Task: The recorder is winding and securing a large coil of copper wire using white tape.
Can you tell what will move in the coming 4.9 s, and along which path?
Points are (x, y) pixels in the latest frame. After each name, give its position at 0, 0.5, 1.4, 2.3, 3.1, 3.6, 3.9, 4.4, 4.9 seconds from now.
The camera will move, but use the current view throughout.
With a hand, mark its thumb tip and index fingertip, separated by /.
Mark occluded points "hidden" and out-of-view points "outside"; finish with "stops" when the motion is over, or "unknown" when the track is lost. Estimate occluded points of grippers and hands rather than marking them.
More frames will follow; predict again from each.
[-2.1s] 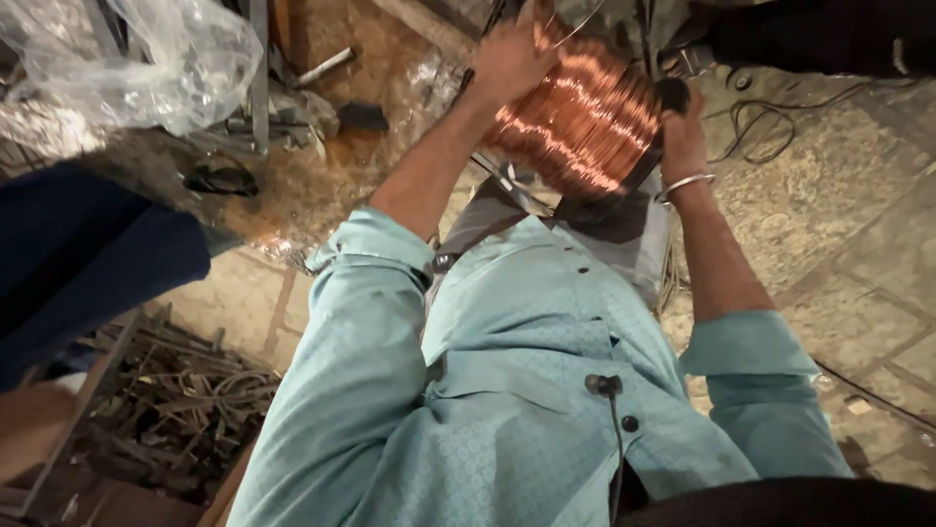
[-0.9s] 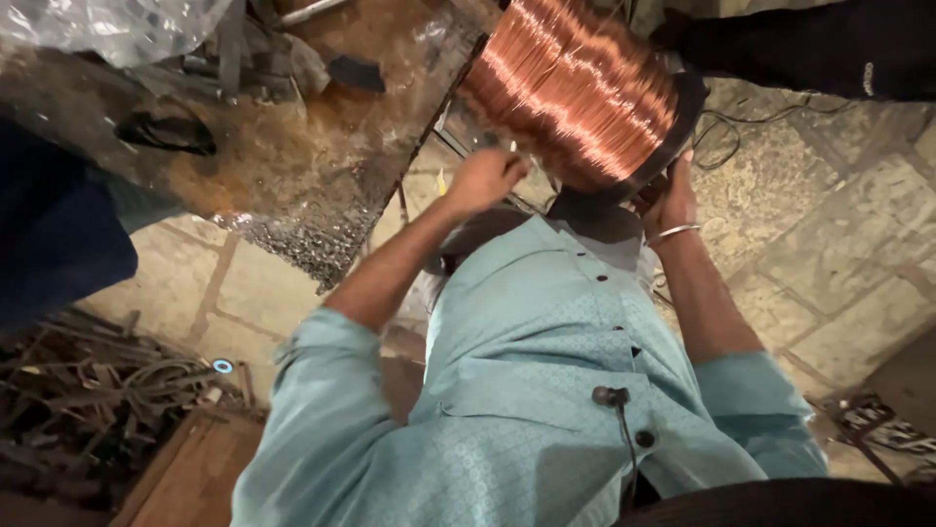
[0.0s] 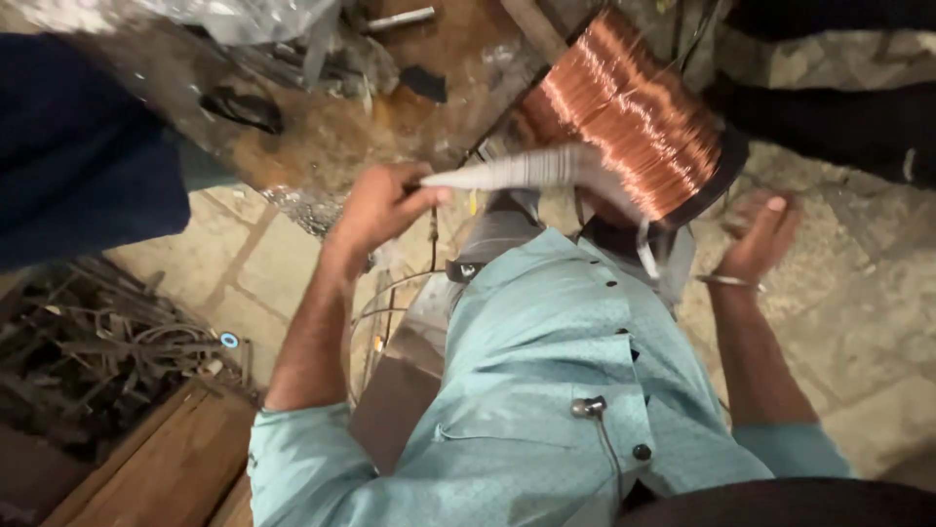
copper wire coil on black spool: (626, 117) (626, 117) (626, 117) (626, 117) (648, 143) (650, 161) (623, 152) (553, 109) (553, 119)
white tape strip: (563, 168) (648, 167) (642, 239) (670, 274) (725, 262) (728, 310) (718, 259) (723, 299) (682, 309)
left hand: (455, 197)/(439, 190) (526, 169)/(505, 167) (457, 164)/(432, 152) (631, 235)/(612, 227) (698, 222)/(685, 210) (680, 232)/(667, 224) (702, 272)/(704, 262) (626, 214)/(628, 201) (629, 224)/(624, 217)
right hand: (775, 203)/(768, 193) (692, 115)/(665, 74) (796, 261)/(786, 271) (652, 290)/(648, 283) (653, 258)/(649, 248) (638, 226)/(637, 220) (637, 212)/(635, 199) (655, 216)/(656, 200) (624, 256)/(622, 251)

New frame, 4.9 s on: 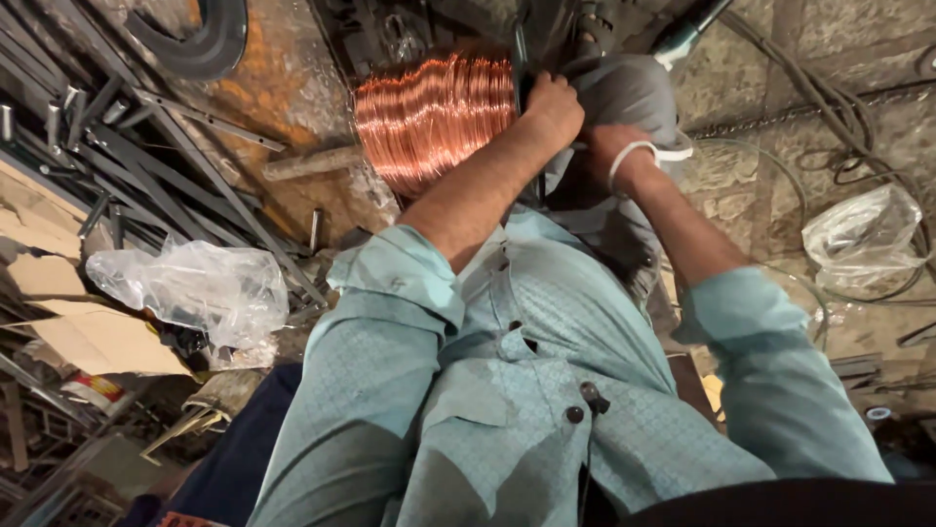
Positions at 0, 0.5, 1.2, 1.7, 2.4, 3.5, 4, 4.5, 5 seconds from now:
copper wire coil on black spool: (439, 123) (431, 129) (428, 128) (423, 128) (419, 124) (433, 125) (456, 99) (463, 96) (451, 101)
white tape strip: (673, 152) (671, 151) (695, 119) (670, 99) (596, 190) (669, 112) (547, 3) (610, 29) outside
left hand: (568, 118)/(567, 112) (556, 120)/(554, 116) (549, 131)/(550, 123) (551, 117)/(551, 117) (547, 107)/(547, 108) (565, 119)/(561, 121) (539, 189)/(559, 161) (404, 206)/(403, 189) (404, 204)/(401, 191)
right hand: (584, 157)/(585, 150) (585, 152)/(576, 143) (587, 158)/(577, 151) (584, 156)/(585, 146) (578, 155)/(574, 138) (553, 132)/(547, 133) (546, 110)/(550, 103) (573, 120)/(564, 105) (586, 100)/(584, 84)

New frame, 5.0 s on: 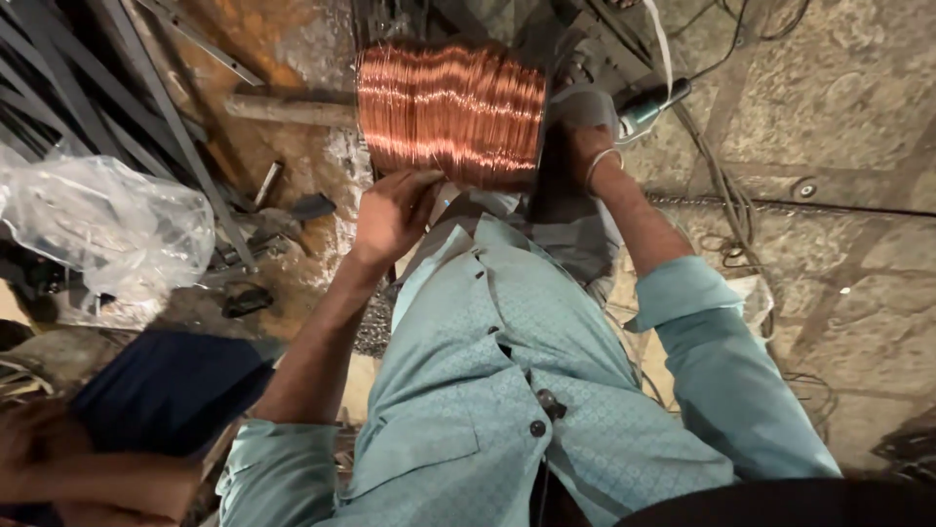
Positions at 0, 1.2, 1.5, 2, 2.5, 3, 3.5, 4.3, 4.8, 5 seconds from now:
copper wire coil on black spool: (452, 114) (458, 110) (458, 112) (486, 108) (483, 100) (509, 92) (513, 91) (495, 124) (417, 150) (419, 154)
white tape strip: (663, 66) (670, 111) (711, 107) (718, 67) (703, 21) hidden hidden hidden hidden hidden
left hand: (437, 189)/(438, 176) (440, 186)/(443, 171) (436, 188)/(437, 175) (413, 179)/(413, 168) (390, 184)/(393, 175) (385, 141)/(380, 128) (403, 140)/(406, 145) (406, 172)/(405, 167) (404, 168)/(395, 167) (408, 178)/(397, 168)
right hand: (569, 152)/(569, 138) (562, 129)/(566, 126) (595, 147)/(591, 116) (612, 143)/(615, 138) (588, 142)/(595, 130) (601, 147)/(605, 136) (599, 133)/(597, 114) (549, 78)/(555, 82) (364, 166)/(350, 166) (367, 172)/(353, 165)

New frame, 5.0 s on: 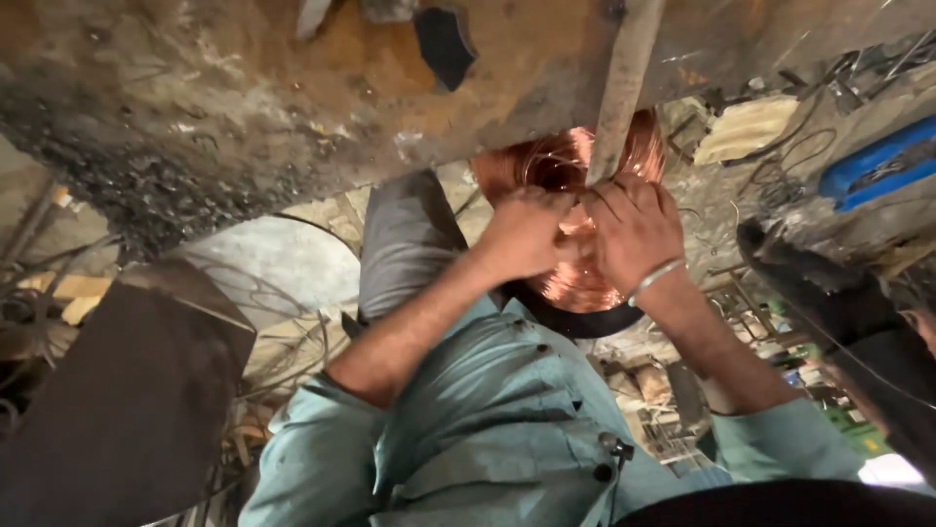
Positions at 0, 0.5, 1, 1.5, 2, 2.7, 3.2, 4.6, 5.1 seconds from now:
copper wire coil on black spool: (575, 217) (567, 232) (567, 223) (559, 211) (552, 172) (549, 126) stops
white tape strip: hidden hidden hidden (567, 181) (641, 196) (683, 195) (680, 305) (671, 134) (625, 241)
left hand: (585, 255)/(561, 206) (574, 189)/(575, 185) (588, 175)/(579, 165) (573, 194)/(572, 176) (645, 224)/(648, 200) (634, 160)/(632, 137) (632, 127)/(592, 140) (660, 282)/(678, 261) (678, 222)/(638, 206)
right hand: (595, 226)/(586, 192) (588, 231)/(579, 213) (593, 228)/(582, 206) (599, 210)/(592, 181) (591, 166)/(600, 131) (609, 225)/(591, 225) (652, 295)/(635, 293) (614, 197)/(612, 166) (632, 232)/(631, 218)

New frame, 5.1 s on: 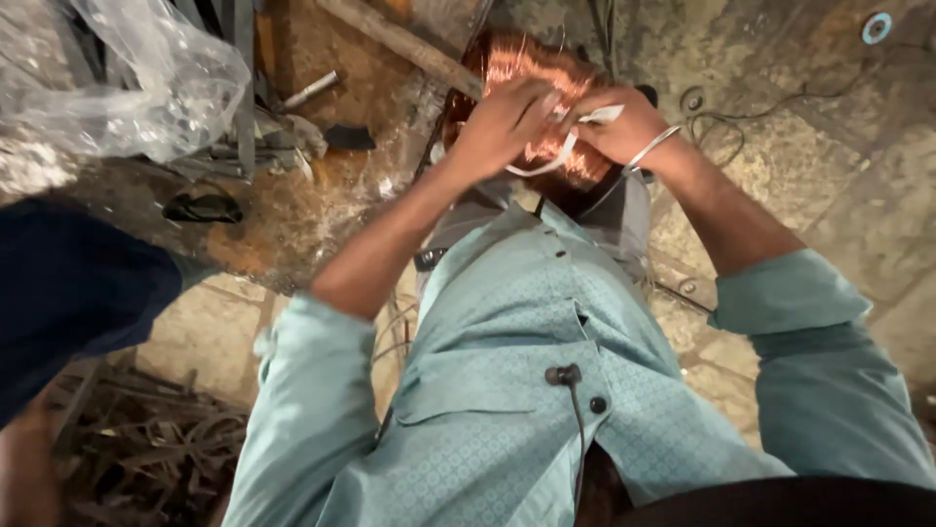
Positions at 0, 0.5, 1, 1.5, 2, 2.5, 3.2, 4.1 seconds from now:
white tape strip: (563, 146) (564, 111) (564, 134) (557, 139) (576, 139) (552, 86) (506, 133) (526, 90)
left hand: (546, 101)/(540, 117) (579, 68)/(579, 84) (544, 29)/(546, 64) (545, 41)/(553, 66) (576, 99)/(557, 105) (547, 77)/(534, 116) (493, 63)/(499, 94) (525, 119)/(532, 127)
right hand: (575, 134)/(567, 126) (570, 138)/(570, 128) (635, 172)/(630, 212) (649, 144)/(648, 189) (522, 14)/(535, 46) (549, 131)/(548, 134) (542, 147)/(546, 162) (550, 114)/(545, 108)

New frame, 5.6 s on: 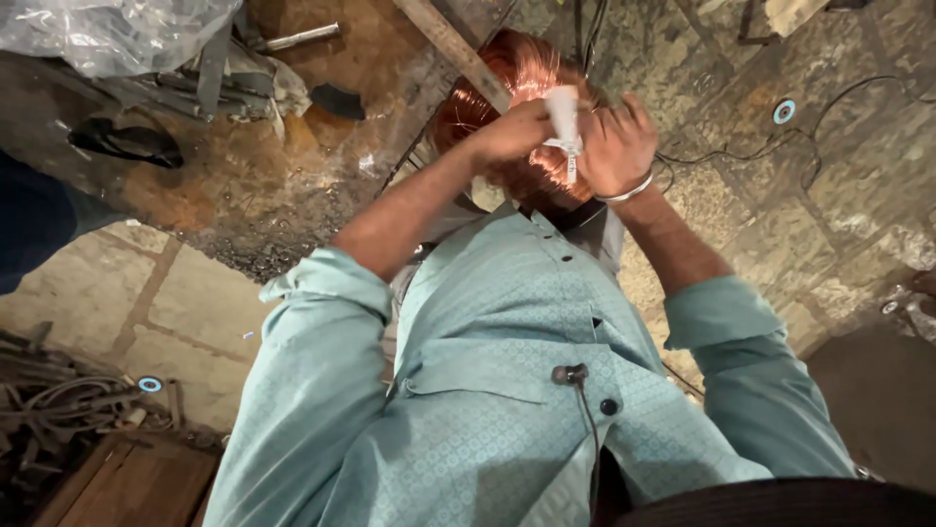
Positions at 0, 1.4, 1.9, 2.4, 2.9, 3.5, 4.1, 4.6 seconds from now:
copper wire coil on black spool: (529, 120) (529, 120) (529, 120) (529, 120) (567, 127) (570, 109) (548, 150) (536, 155)
white tape strip: (565, 135) (562, 153) (592, 145) (611, 149) (594, 164) stops
left hand: (563, 128)/(574, 111) (546, 131)/(544, 117) (600, 44)/(600, 78) (631, 35)/(616, 54) (516, 106)/(499, 94) (496, 99)/(492, 80) (554, 48)/(533, 45) (556, 48)/(499, 36)
right hand: (571, 130)/(583, 120) (608, 190)/(596, 205) (652, 128)/(631, 158) (630, 152)/(616, 174) (647, 132)/(641, 138) (611, 163)/(628, 163) (648, 111)/(610, 138) (629, 113)/(581, 137)

